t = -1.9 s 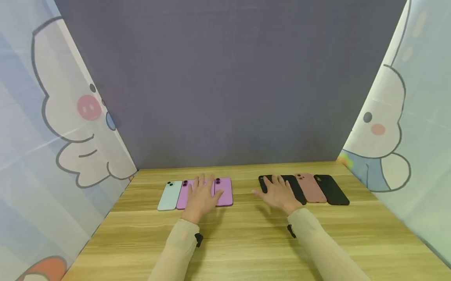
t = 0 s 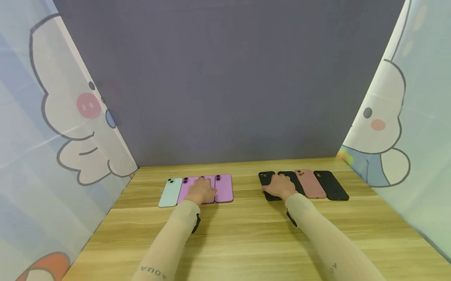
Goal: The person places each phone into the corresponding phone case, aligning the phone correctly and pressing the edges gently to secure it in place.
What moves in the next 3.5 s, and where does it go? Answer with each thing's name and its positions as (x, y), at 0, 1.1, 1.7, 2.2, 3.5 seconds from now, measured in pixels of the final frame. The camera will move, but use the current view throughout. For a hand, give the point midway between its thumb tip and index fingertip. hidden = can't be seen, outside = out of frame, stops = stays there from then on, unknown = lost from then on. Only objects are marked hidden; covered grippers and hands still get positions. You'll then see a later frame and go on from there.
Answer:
left hand: (210, 189) (171, 187) (166, 194) stops

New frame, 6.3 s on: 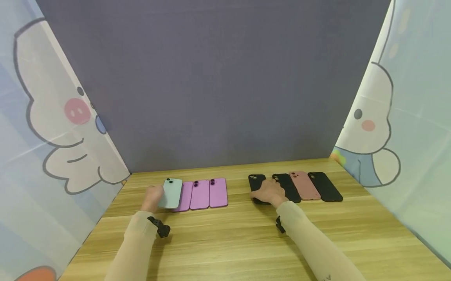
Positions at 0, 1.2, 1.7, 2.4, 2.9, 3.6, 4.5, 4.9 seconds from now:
light blue phone: hidden (197, 187) (204, 186) (212, 184) (217, 183) (219, 181) (223, 181) (224, 180)
black phone case: (259, 189) (251, 185) (249, 184) (244, 180) (242, 179) (237, 177) stops
right hand: (257, 195) (250, 188) (248, 187) (244, 182) (240, 180) (235, 179) stops

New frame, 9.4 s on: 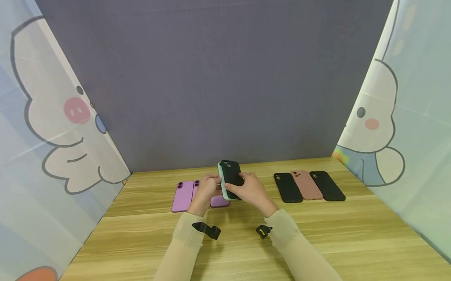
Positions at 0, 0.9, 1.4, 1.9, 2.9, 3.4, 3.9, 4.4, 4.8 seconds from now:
light blue phone: (225, 181) (224, 181) (225, 181) (224, 181) (225, 182) (226, 183) (226, 183) (225, 184) (235, 181)
left hand: (219, 179) (219, 179) (221, 179) (222, 178) (224, 179) stops
right hand: (232, 181) (234, 180) (240, 179) stops

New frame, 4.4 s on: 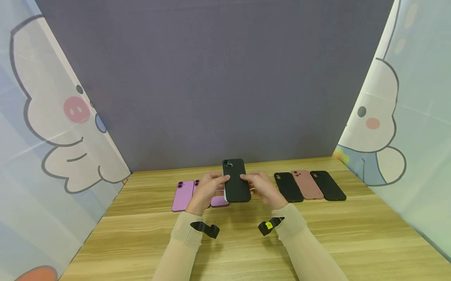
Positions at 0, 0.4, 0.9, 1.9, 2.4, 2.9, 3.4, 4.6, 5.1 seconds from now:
light blue phone: (225, 183) (235, 180) (233, 180) (232, 177) (232, 177) (231, 177) (229, 176) (227, 175) (225, 174)
black phone case: (237, 180) (235, 180) (233, 180) (232, 177) (232, 177) (231, 177) (229, 176) (227, 175) (225, 174)
left hand: (229, 179) (228, 179) (226, 178) (224, 175) (225, 176) (224, 176) (223, 174) (219, 173) (217, 173)
right hand: (240, 180) (240, 181) (239, 182) (236, 188) (238, 189) (237, 189) (235, 190) (236, 194) (237, 188)

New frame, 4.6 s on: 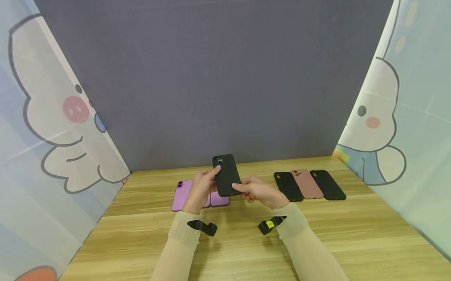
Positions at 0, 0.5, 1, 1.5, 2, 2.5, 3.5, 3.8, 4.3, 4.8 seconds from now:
left hand: (219, 172) (217, 172) (218, 170) (209, 168) stops
right hand: (236, 193) (237, 188) (239, 184) (241, 186) (243, 177) (246, 174) (249, 174) (246, 173) (245, 173) (249, 176)

